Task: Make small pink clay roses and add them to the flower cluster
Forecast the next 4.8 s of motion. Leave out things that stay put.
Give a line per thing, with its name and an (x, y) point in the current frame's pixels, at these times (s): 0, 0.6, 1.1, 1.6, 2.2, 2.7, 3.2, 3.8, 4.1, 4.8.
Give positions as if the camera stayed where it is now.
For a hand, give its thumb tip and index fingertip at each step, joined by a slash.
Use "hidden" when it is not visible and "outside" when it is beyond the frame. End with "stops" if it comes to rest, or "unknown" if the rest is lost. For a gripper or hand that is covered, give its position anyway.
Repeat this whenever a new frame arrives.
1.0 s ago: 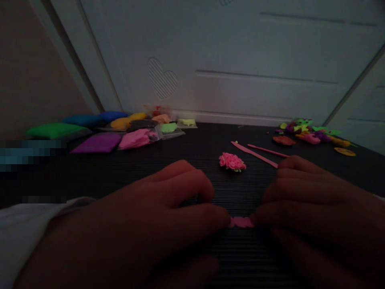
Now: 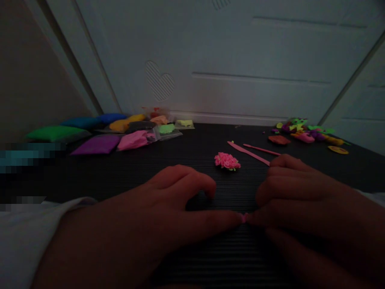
pink clay petal strip (small rose): (243, 218) (240, 218) (240, 217) (242, 217) (239, 218) (231, 217) (241, 217) (251, 216) (250, 217) (247, 217)
left hand: outside/(250, 223) outside/(244, 215) outside/(249, 221) outside/(247, 221) (214, 269)/(235, 222) unknown
right hand: (264, 216)/(269, 247) (270, 209)/(263, 240) (266, 210)/(249, 231) (268, 209)/(255, 237) (269, 213)/(253, 241) (270, 212)/(256, 240) (267, 211)/(258, 239) (271, 202)/(266, 225) (275, 204)/(261, 224) (271, 201)/(262, 235)

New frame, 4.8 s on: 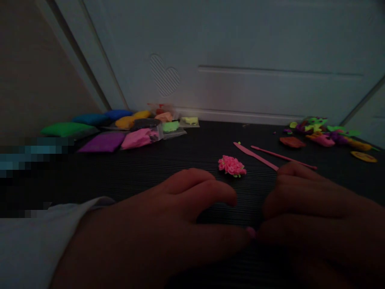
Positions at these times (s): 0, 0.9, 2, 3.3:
left hand: (226, 282)/(247, 238) outside/(241, 240) outside/(255, 242) outside/(266, 244)
right hand: (279, 218)/(267, 256) (269, 219)/(264, 257) (284, 216)/(271, 253) (280, 223)/(269, 258)

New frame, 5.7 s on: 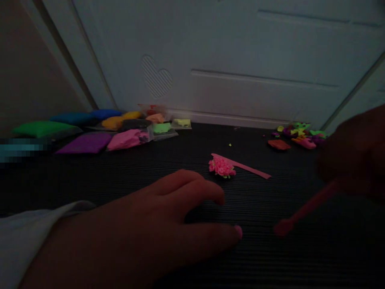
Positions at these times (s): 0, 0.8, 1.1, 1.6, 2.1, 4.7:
pink clay petal strip (small rose): (239, 232) (239, 233) (239, 232) (238, 231) (236, 232) (226, 233)
pink spatula sculpting tool: hidden (313, 214) (308, 214) (306, 213) (304, 216) (301, 224)
left hand: (203, 255)/(248, 237) (213, 277)/(249, 235) (215, 279)/(252, 234) outside/(247, 234) outside/(233, 240) outside/(216, 249)

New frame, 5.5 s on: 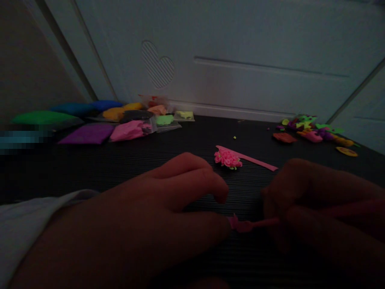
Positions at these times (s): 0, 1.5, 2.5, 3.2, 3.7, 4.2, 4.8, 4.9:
pink clay petal strip (small rose): (233, 222) (223, 223) (216, 222) hidden hidden hidden (208, 206) (205, 198)
pink spatula sculpting tool: (310, 215) (305, 214) hidden hidden (290, 223) hidden hidden hidden
left hand: (239, 283)/(230, 237) (221, 250)/(189, 275) unknown
right hand: (290, 215)/(285, 237) (284, 204)/(275, 228) (259, 212)/(262, 234) unknown

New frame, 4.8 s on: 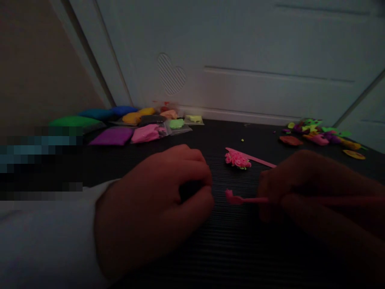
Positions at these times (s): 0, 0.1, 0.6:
pink clay petal strip (small rose): (229, 195) (223, 191) (225, 181)
pink spatula sculpting tool: (306, 201) (299, 214) (302, 204)
left hand: (210, 184)/(204, 206) (211, 187)/(218, 205) (220, 197)/(239, 185)
right hand: (293, 209)/(269, 224) (278, 200)/(259, 217) (276, 209)/(272, 218)

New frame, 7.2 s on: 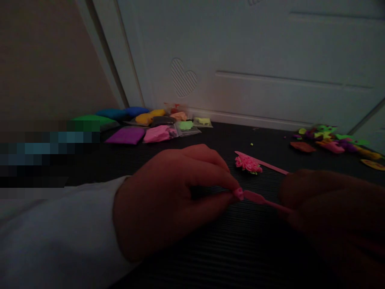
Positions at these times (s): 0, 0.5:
right hand: (260, 243)/(265, 238) (291, 253)/(294, 256)

